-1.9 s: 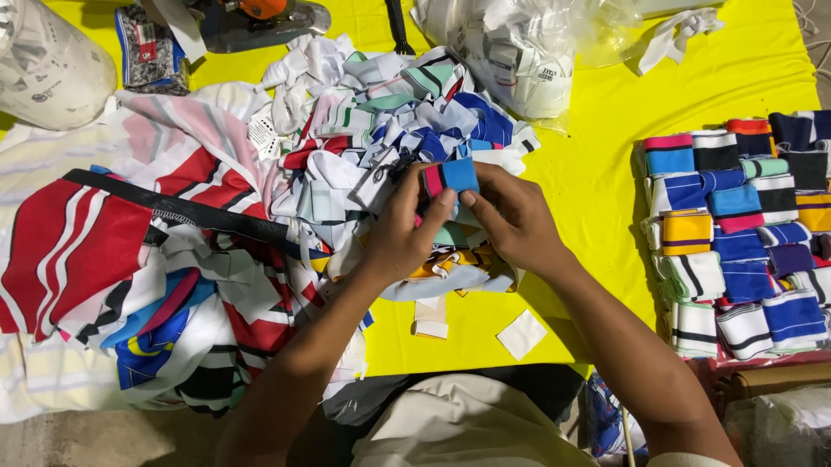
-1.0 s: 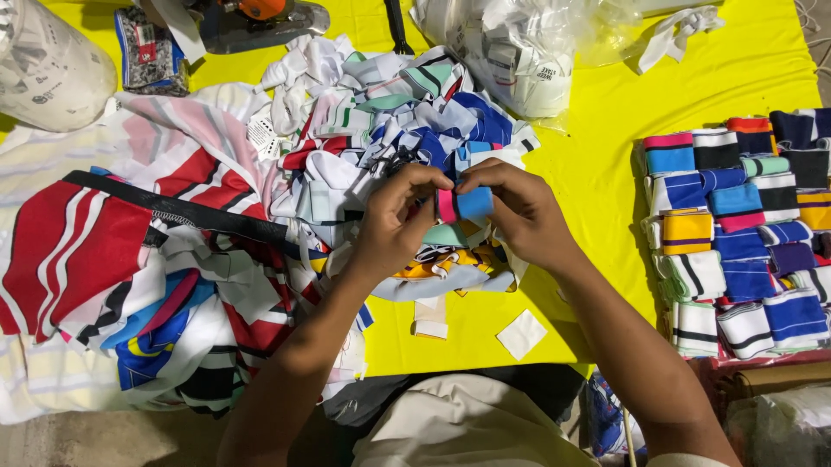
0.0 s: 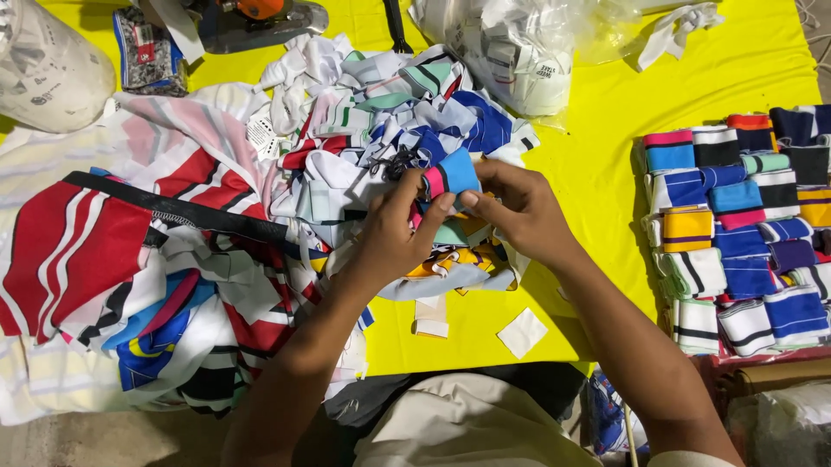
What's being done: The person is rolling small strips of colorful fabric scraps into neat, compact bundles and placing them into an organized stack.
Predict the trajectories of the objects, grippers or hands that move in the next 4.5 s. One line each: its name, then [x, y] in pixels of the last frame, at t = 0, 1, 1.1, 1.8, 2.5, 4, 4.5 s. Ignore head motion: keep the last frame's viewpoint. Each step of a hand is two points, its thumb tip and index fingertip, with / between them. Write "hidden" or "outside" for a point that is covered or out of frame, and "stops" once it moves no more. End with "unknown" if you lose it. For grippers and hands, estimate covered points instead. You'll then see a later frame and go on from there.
blue and pink striped fabric strip: [449, 178] [454, 207] [453, 205] [457, 193] [517, 135] [459, 198] [462, 189]
left hand: [443, 197]/[440, 193] [428, 201]/[434, 176] [427, 205]/[441, 185] [456, 213]/[451, 187] [492, 256]/[483, 241] [424, 199]/[440, 181] [414, 185]/[435, 177]
right hand: [464, 197]/[452, 172] [484, 191]/[461, 197] [483, 192]/[462, 195] [479, 193]/[471, 183] [537, 144]/[540, 123] [472, 191]/[464, 159] [498, 180]/[480, 163]

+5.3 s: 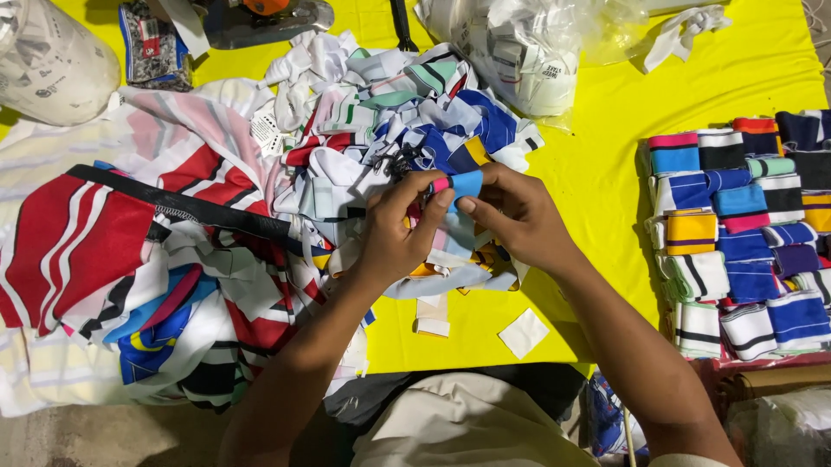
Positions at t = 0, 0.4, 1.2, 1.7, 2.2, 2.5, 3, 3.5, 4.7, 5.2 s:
blue and pink striped fabric strip: [456, 189] [461, 182] [460, 187] [461, 188] [460, 199] [461, 195] [457, 191] [467, 189] [515, 192] [665, 241]
left hand: [445, 192]/[452, 184] [444, 195]/[447, 184] [448, 191]/[443, 154] [450, 189]/[456, 176] [442, 204]/[447, 181] [427, 197]/[447, 172] [449, 191]/[449, 166] [449, 190]/[454, 178] [467, 197]/[454, 176] [577, 241]/[572, 223]
right hand: [467, 203]/[456, 186] [474, 202]/[463, 180] [476, 191]/[465, 172] [467, 201]/[463, 178] [476, 197]/[467, 177] [484, 190]/[464, 193] [473, 194]/[469, 159] [472, 194]/[466, 173] [492, 184]/[486, 168] [589, 233]/[596, 219]

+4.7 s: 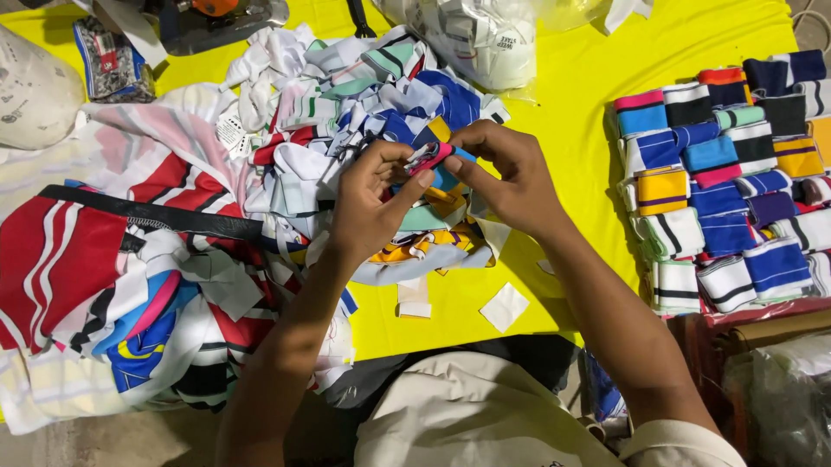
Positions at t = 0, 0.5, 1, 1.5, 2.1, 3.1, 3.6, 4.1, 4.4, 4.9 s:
blue and pink striped fabric strip: [436, 160] [565, 194] [762, 180] [731, 204] hidden [689, 193] stops
navy and yellow fabric strip: [432, 132] [432, 132] [432, 132] [432, 132] [432, 132] [453, 157] [448, 74] [399, 85] [397, 134] [380, 158]
left hand: [427, 176]/[415, 156] [536, 208]/[533, 191] [705, 190]/[717, 189] [697, 195]/[715, 183] [706, 237]/[698, 221] [419, 191]/[420, 163] [409, 180]/[414, 183] [378, 171]/[415, 210] [353, 95]/[409, 113] [318, 74]/[371, 80]
right hand: [452, 161]/[444, 145] [549, 199]/[554, 185] [737, 191]/[769, 185] [730, 191]/[732, 181] [726, 189]/[725, 184] [472, 143]/[462, 153] [452, 41]/[435, 19] unknown

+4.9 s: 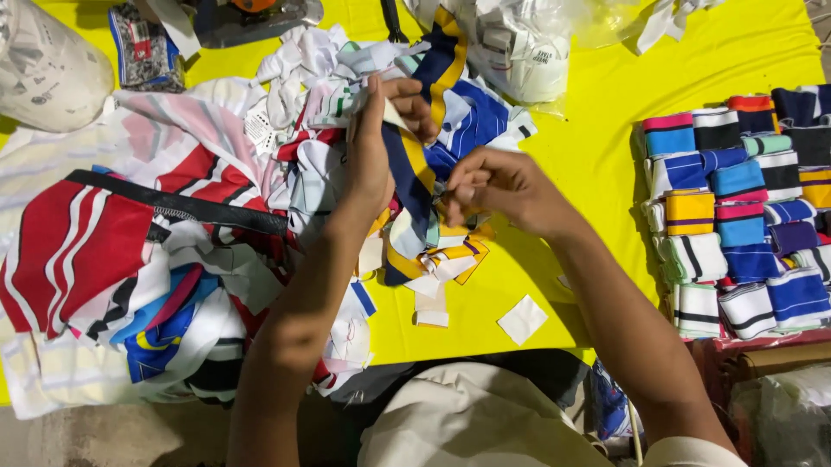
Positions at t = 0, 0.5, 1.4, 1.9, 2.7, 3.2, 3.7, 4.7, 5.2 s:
navy and yellow fabric strip: [412, 162] [412, 170] [428, 155] [435, 172] [436, 170] [439, 177] [442, 182] [436, 176] [435, 177]
left hand: [370, 77]/[418, 85] [403, 105]/[413, 96] [445, 182]/[432, 191] [437, 180]/[429, 186] [431, 184]/[416, 175] [438, 184]/[435, 173] [431, 179]/[432, 196] [425, 179]/[417, 161] [424, 177]/[429, 165]
right hand: [455, 195]/[447, 193] [433, 226]/[431, 231] [458, 181]/[452, 127] [466, 175]/[464, 131] [458, 184]/[450, 160] [458, 187]/[451, 171] [463, 179]/[459, 150] [452, 190]/[443, 152] [453, 188]/[442, 167]

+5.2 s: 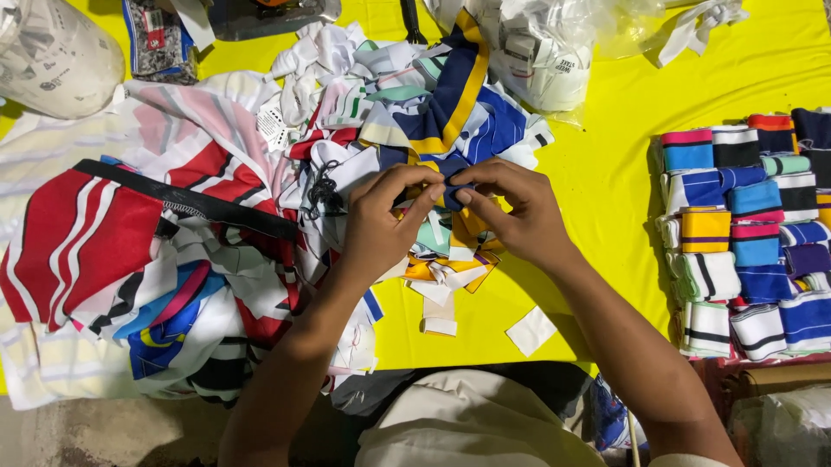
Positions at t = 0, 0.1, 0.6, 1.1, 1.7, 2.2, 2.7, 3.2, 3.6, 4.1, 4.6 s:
left hand: [437, 186]/[443, 175] [439, 189]/[444, 172] [440, 192]/[447, 165] [443, 193]/[448, 167] [443, 189]/[449, 184] [436, 187]/[442, 181] [419, 179]/[430, 178] [413, 183]/[422, 179] [420, 183]/[422, 164] [444, 196]/[447, 169] [442, 196]/[447, 175]
right hand: [464, 197]/[454, 176] [463, 197]/[453, 175] [461, 199]/[454, 171] [461, 193]/[453, 171] [469, 184]/[460, 179] [464, 192]/[459, 167] [452, 210]/[448, 186] [448, 210]/[469, 200] [462, 200]/[473, 193] [460, 196]/[459, 173] [462, 193]/[457, 171]

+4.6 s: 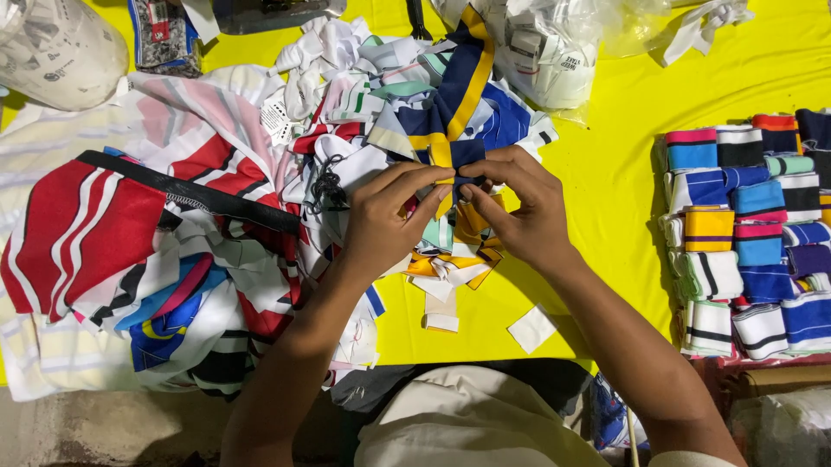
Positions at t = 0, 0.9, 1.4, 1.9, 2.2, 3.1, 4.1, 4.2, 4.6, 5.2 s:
navy and yellow fabric strip: [456, 182] [458, 183] [469, 185] [451, 172] [454, 162] [454, 171] [461, 181] [461, 179] [453, 169] [461, 167]
left hand: [448, 191]/[453, 170] [454, 191]/[448, 181] [449, 196]/[451, 187] [439, 181]/[441, 193] [432, 171]/[424, 143] [451, 193]/[453, 169] [444, 189]/[444, 181] [445, 192]/[446, 185] [445, 185]/[426, 144] [451, 195]/[458, 165]
right hand: [468, 189]/[464, 166] [476, 184]/[465, 178] [482, 181]/[469, 167] [471, 186]/[483, 125] [472, 188]/[462, 165] [467, 189]/[462, 163] [478, 178]/[465, 155] [480, 178]/[471, 147] [478, 180]/[471, 160] [471, 197]/[468, 177]

